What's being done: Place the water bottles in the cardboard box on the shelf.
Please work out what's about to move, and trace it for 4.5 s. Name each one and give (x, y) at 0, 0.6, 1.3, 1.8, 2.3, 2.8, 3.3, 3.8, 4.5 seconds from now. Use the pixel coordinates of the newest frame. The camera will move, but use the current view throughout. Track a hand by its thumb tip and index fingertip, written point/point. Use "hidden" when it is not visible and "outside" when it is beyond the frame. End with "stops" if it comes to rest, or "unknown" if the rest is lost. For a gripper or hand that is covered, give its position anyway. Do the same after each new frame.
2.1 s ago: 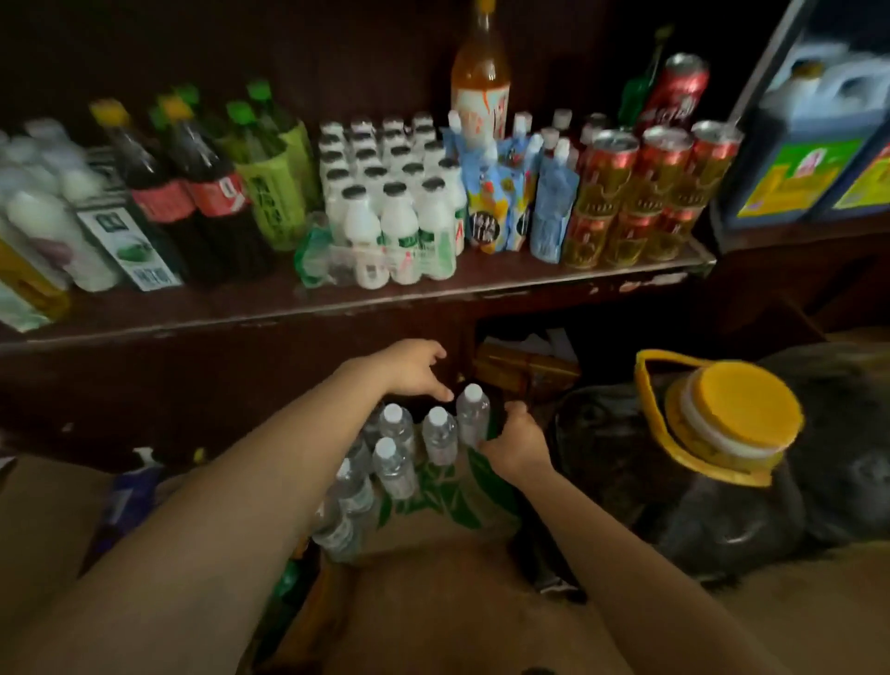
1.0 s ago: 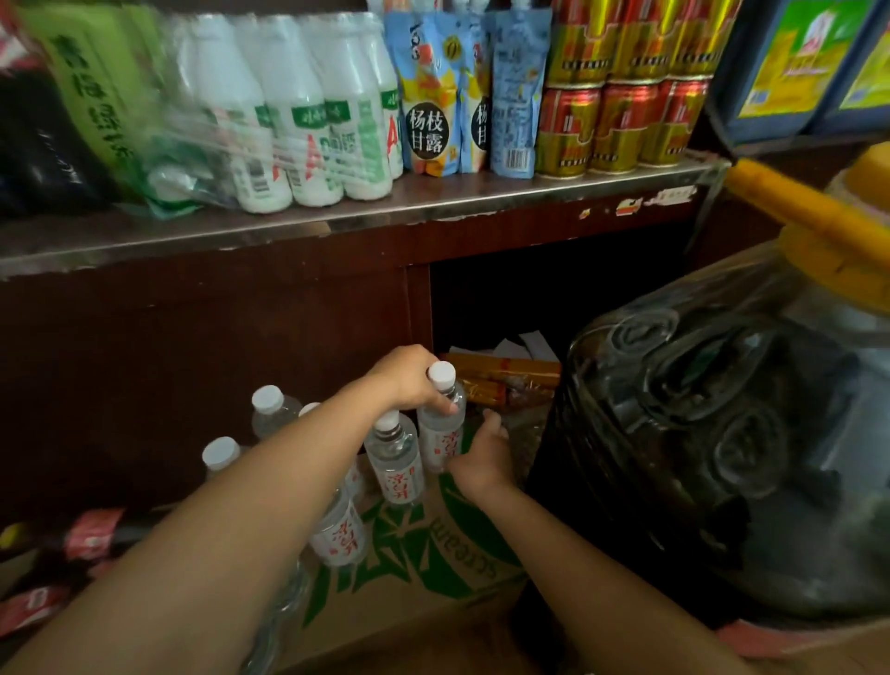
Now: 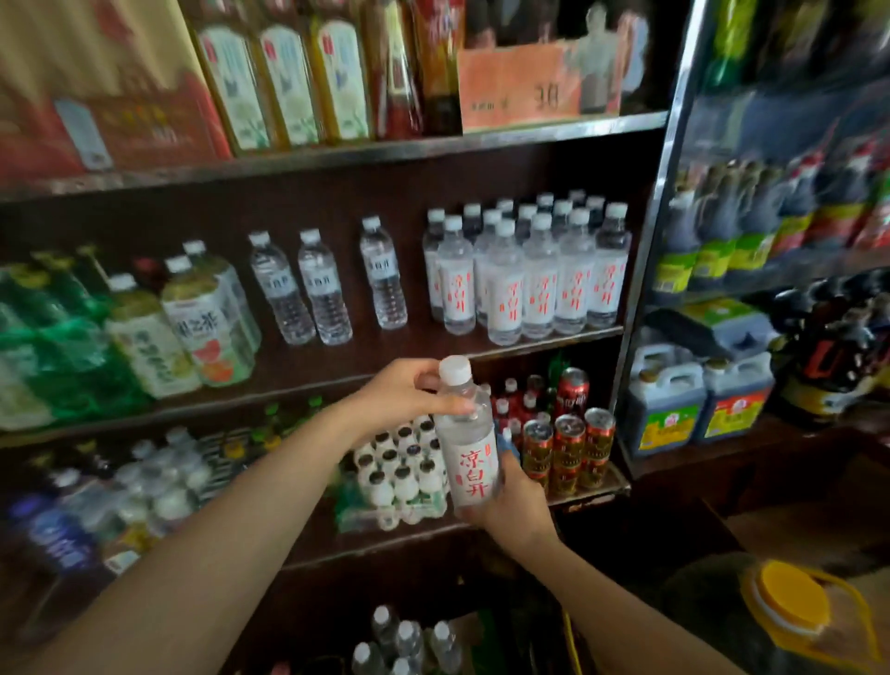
water bottle with red lettering: (467, 438) (444, 333) (468, 300) stops
left hand: (476, 408)/(471, 384) (447, 325)/(447, 284) (472, 283)/(464, 251) (472, 282)/(460, 245) (403, 314)/(398, 304) (341, 497)/(334, 487) (374, 617)/(367, 597) (444, 648)/(442, 590) (450, 642)/(443, 624)
right hand: (459, 504)/(484, 460) (426, 397)/(457, 365) (453, 340)/(479, 324) (459, 332)/(478, 325) (432, 353)/(443, 354) (385, 498)/(403, 492) (419, 603)/(433, 580) (447, 664)/(458, 646) (436, 668)/(450, 634)

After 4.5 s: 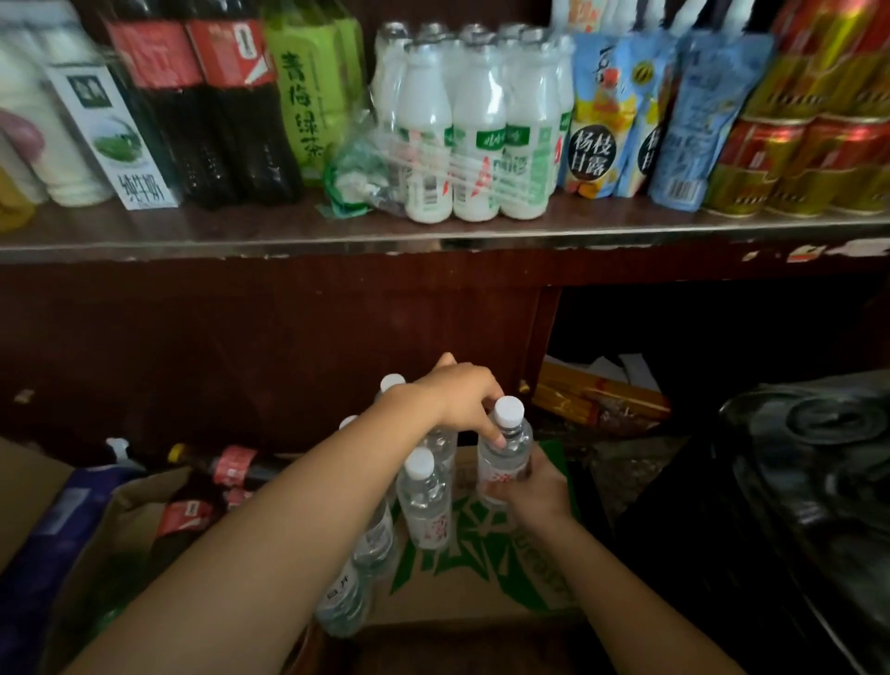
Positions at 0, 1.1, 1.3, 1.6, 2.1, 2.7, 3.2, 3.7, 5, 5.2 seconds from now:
water bottle with red lettering: (503, 452) outside outside outside outside outside outside outside outside outside

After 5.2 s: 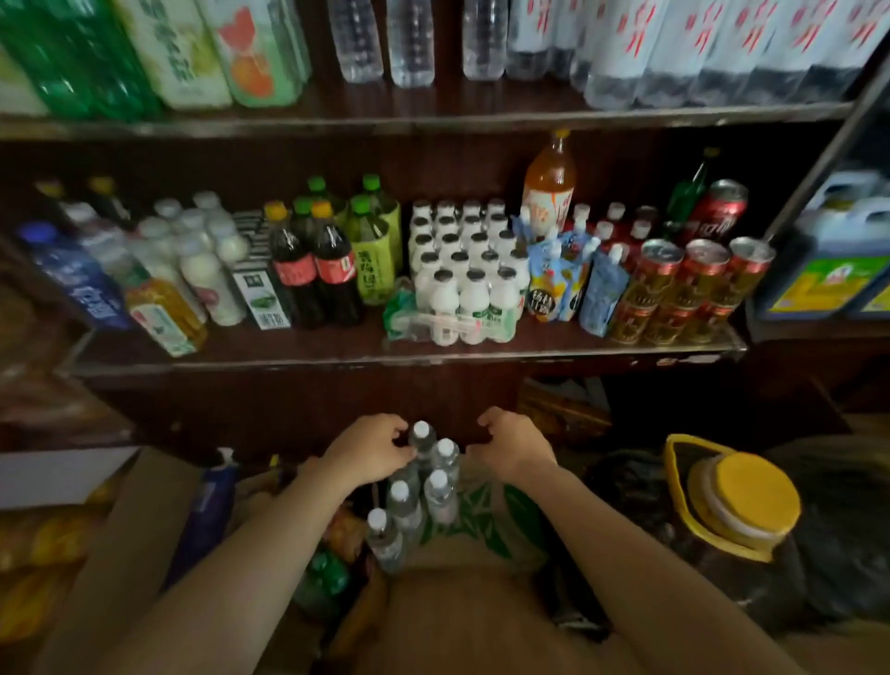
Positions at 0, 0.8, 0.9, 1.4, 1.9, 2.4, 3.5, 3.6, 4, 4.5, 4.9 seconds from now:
water bottle with red lettering: (441, 498) (441, 505) (441, 500) (449, 485) (494, 350) (544, 129) (537, 36) (541, 36) (552, 36) (552, 40) (547, 25)
left hand: (421, 447)/(408, 422) (444, 499)/(436, 488) (443, 497)/(434, 489) (459, 481)/(450, 466) (524, 308)/(516, 264) outside outside outside outside outside outside
right hand: (467, 444)/(481, 419) (439, 535)/(450, 495) (436, 529)/(449, 493) (442, 509)/(455, 483) (482, 380)/(507, 352) (543, 143)/(569, 111) (538, 10)/(561, 17) (540, 9)/(559, 17) (552, 0)/(570, 3) (530, 21)/(557, 17) (565, 39)/(580, 50)

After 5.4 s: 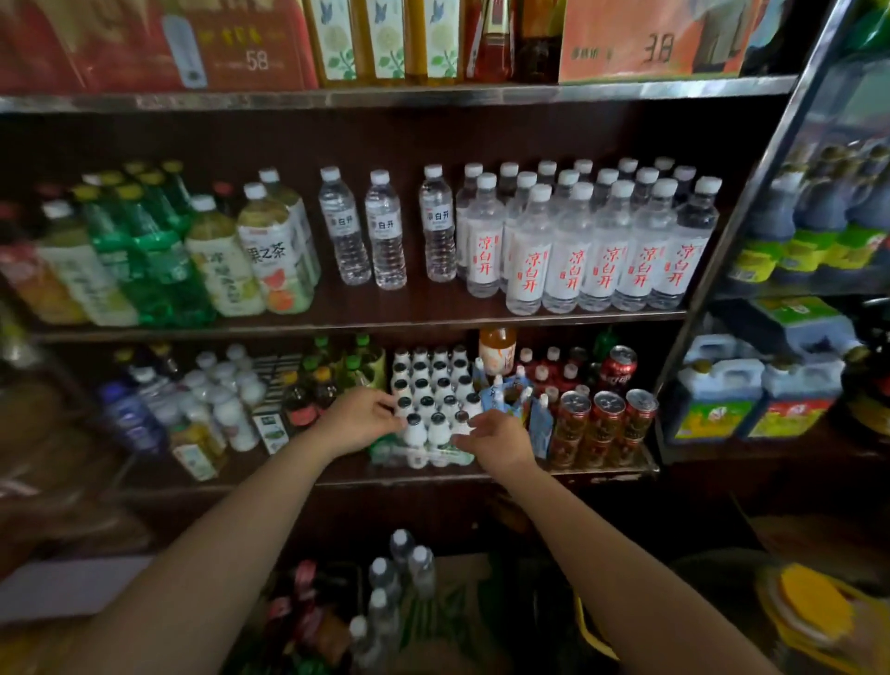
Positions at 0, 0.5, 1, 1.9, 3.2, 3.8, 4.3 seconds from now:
water bottle with red lettering: (421, 572) (421, 572) (421, 572) (431, 558) (456, 290) (487, 257) (495, 250)
left hand: (408, 426)/(395, 408) (402, 552)/(393, 530) (412, 573)/(414, 530) (438, 559)/(434, 521) (464, 286)/(470, 247) (503, 245)/(493, 214) (504, 237)/(491, 198)
right hand: (451, 433)/(468, 427) (430, 545)/(445, 539) (426, 590)/(444, 571) (426, 578)/(438, 566) (438, 338)/(466, 311) (468, 288)/(497, 278) (481, 279)/(500, 282)

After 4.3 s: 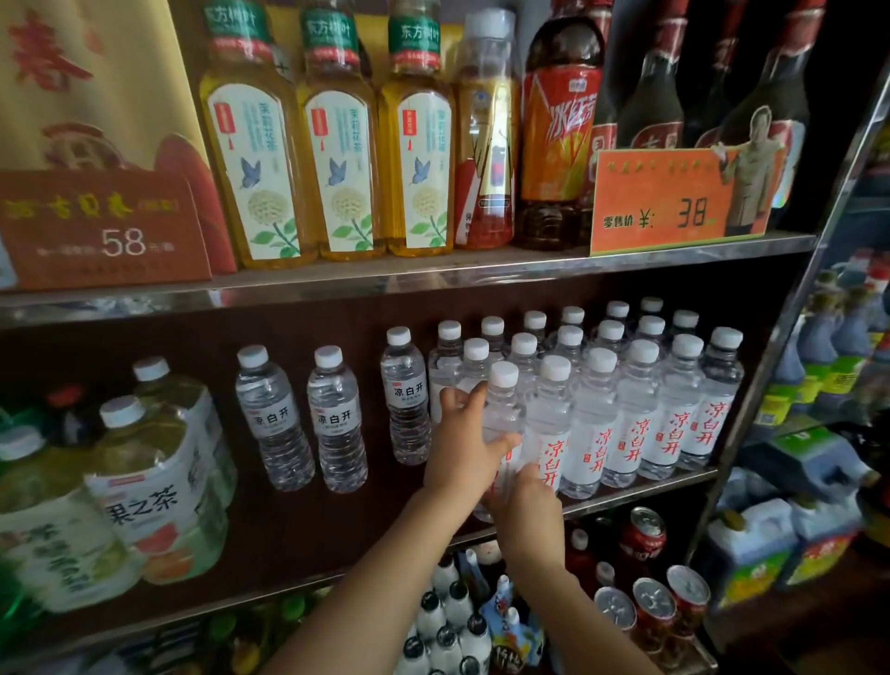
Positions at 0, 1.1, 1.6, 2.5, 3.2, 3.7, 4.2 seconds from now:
ribbed water bottle with black lettering: (337, 420) (339, 423) (346, 420) (425, 412) (432, 416) (431, 416) (422, 407)
left hand: (518, 429)/(488, 374) (336, 395)/(304, 346) (355, 392)/(353, 369) (436, 390)/(430, 365) (440, 390)/(424, 366) (436, 388)/(418, 363) (369, 386)/(357, 350)
right hand: (487, 481)/(513, 482) (336, 497)/(364, 450) (330, 469)/(352, 438) (426, 463)/(452, 426) (411, 509)/(424, 486) (450, 515)/(452, 497) (366, 521)/(386, 469)

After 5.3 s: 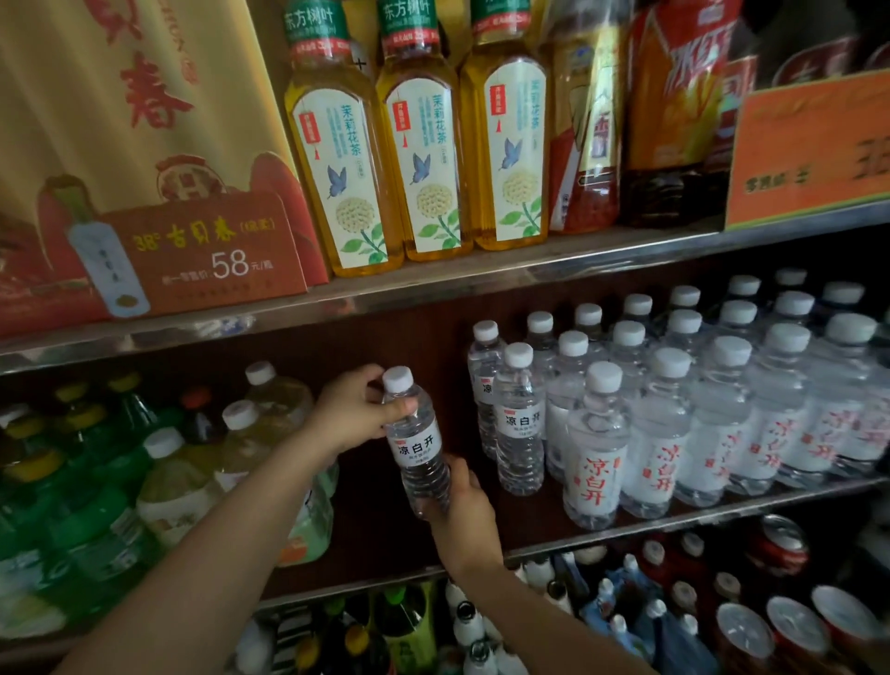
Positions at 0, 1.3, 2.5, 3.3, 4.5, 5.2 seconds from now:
ribbed water bottle with black lettering: (414, 443) (537, 456) (545, 471) stops
left hand: (417, 402)/(404, 381) (548, 407)/(535, 397) outside outside outside outside
right hand: (426, 498)/(435, 455) (533, 521)/(563, 502) outside outside outside outside

